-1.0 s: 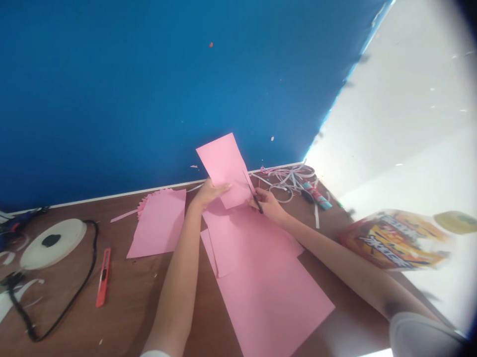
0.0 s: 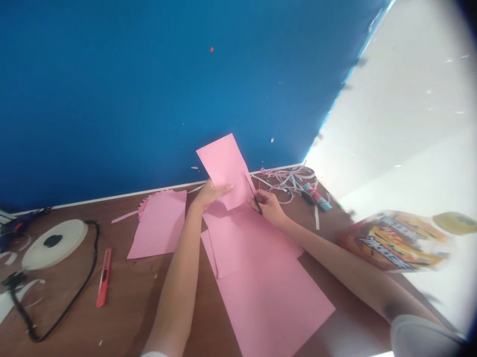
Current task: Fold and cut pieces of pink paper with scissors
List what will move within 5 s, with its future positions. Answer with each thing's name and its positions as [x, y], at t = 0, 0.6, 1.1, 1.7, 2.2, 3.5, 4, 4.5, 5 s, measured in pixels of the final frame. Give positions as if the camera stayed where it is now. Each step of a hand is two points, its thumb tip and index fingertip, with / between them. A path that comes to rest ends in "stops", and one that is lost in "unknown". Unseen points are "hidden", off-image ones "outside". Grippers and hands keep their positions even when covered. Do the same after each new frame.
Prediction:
small pink paper rectangle: [225, 172] [225, 171] [225, 171] [226, 173] [235, 182] [236, 182] [236, 182] [233, 185] [238, 194]
left hand: [234, 188]/[231, 180] [233, 188]/[231, 181] [234, 188]/[232, 182] [232, 185]/[231, 179] [236, 195]/[235, 191] [239, 197]/[238, 188] [240, 197]/[237, 189] [233, 186]/[234, 183] [237, 192]/[236, 189]
right hand: [248, 203]/[257, 203] [248, 203]/[258, 204] [249, 202]/[258, 204] [249, 203]/[253, 204] [249, 202]/[253, 201] [251, 200]/[250, 196] [251, 200]/[251, 198] stops

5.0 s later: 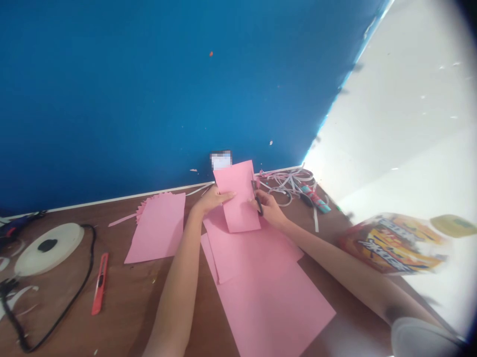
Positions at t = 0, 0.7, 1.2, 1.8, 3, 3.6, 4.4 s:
small pink paper rectangle: [238, 196] [238, 201] [238, 203] [241, 202] [243, 207] [211, 195] [190, 198]
left hand: [237, 195]/[236, 192] [238, 198]/[239, 189] [238, 199]/[239, 189] [240, 199]/[240, 191] [243, 205]/[243, 196] [210, 193]/[211, 189] [179, 176]/[177, 169]
right hand: [249, 202]/[252, 202] [249, 203]/[249, 200] [250, 203]/[250, 200] [252, 201]/[250, 199] [254, 197]/[251, 194] [255, 196]/[252, 193] [258, 199]/[253, 190]

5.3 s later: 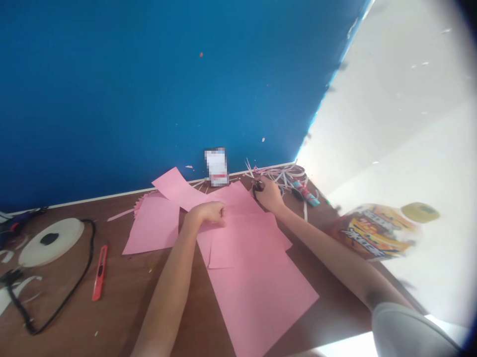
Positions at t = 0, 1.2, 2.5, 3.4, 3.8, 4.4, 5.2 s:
black-handled scissors: [254, 180] [250, 189] [255, 180] [250, 186] [250, 190] stops
narrow pink paper strip: [231, 211] [228, 210] [238, 229] [235, 215] [238, 221] [212, 186] [216, 188]
medium pink paper sheet: [240, 241] [236, 228] [242, 235] [240, 233] [242, 234] [242, 234] [238, 238]
left hand: [224, 227]/[222, 218] [220, 216]/[221, 208] [247, 240]/[237, 241] [227, 217]/[222, 222] [231, 226]/[224, 231] [212, 188]/[211, 195] [217, 189]/[215, 196]
right hand: [254, 191]/[252, 184] [251, 196]/[251, 192] [266, 185]/[261, 176] [248, 192]/[253, 183] [260, 195]/[256, 186] [258, 195]/[256, 193] [232, 228]/[233, 230]

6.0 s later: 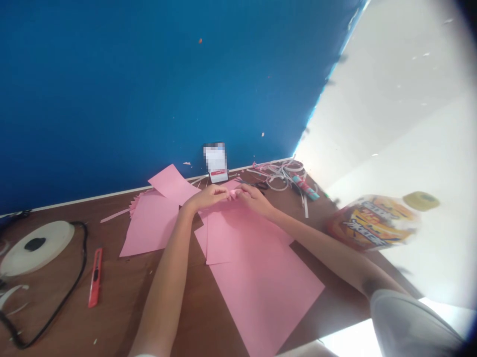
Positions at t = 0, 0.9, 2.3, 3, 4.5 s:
black-handled scissors: [259, 184] [259, 184] [259, 184] [255, 186] [250, 177]
narrow pink paper strip: [232, 193] [234, 203] [234, 205] [235, 199] [246, 179]
left hand: [233, 195]/[232, 202] [216, 207]/[217, 206] [216, 210]/[213, 210] [220, 207]/[231, 204] [245, 186]/[247, 172]
right hand: [238, 192]/[234, 191] [263, 198]/[260, 199] [268, 202]/[265, 203] [260, 188]/[256, 185] [246, 187]/[250, 172]

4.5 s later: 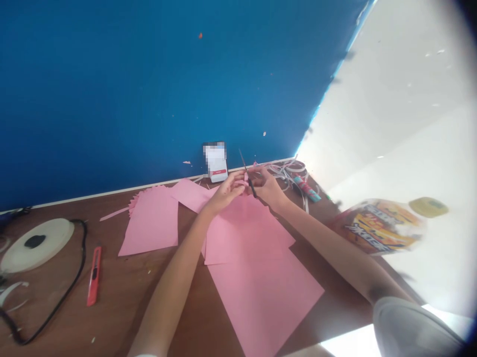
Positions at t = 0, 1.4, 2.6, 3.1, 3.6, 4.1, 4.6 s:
black-handled scissors: [249, 179] [242, 195] stops
narrow pink paper strip: [245, 179] [227, 172] stops
left hand: [245, 187]/[247, 172] [230, 180]/[226, 160] stops
right hand: [246, 188]/[249, 172] [239, 203]/[240, 193] [240, 202]/[239, 193] [240, 202]/[239, 193] stops

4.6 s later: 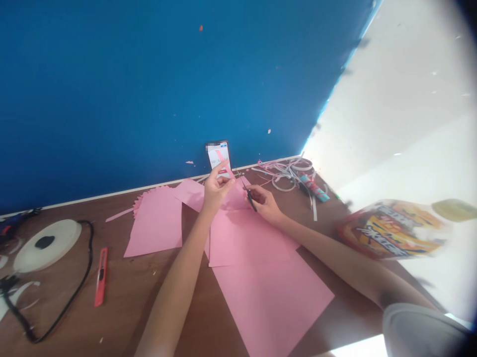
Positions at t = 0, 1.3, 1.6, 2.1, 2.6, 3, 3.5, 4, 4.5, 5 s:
black-handled scissors: [249, 195] [250, 194] [251, 194] [252, 194] [259, 192] [264, 193] stops
narrow pink paper strip: [230, 174] [247, 190] [248, 192] [245, 193] [235, 185] [234, 181] [243, 197] [237, 205] [242, 206] [241, 208]
left hand: [235, 181]/[227, 160] [247, 193]/[235, 161] [248, 193]/[235, 161] [244, 192]/[233, 162] [237, 192]/[242, 189] [237, 190]/[240, 190] [240, 203]/[241, 206] [223, 210]/[222, 210] [218, 209]/[220, 206] [217, 211]/[217, 207]
right hand: [246, 199]/[244, 192] [247, 199]/[246, 190] [247, 198]/[245, 190] [248, 194]/[248, 184] [266, 189]/[267, 181] [273, 185]/[274, 184] [259, 190]/[258, 194] [273, 201]/[270, 205] [279, 203]/[274, 204] [280, 206]/[275, 206]

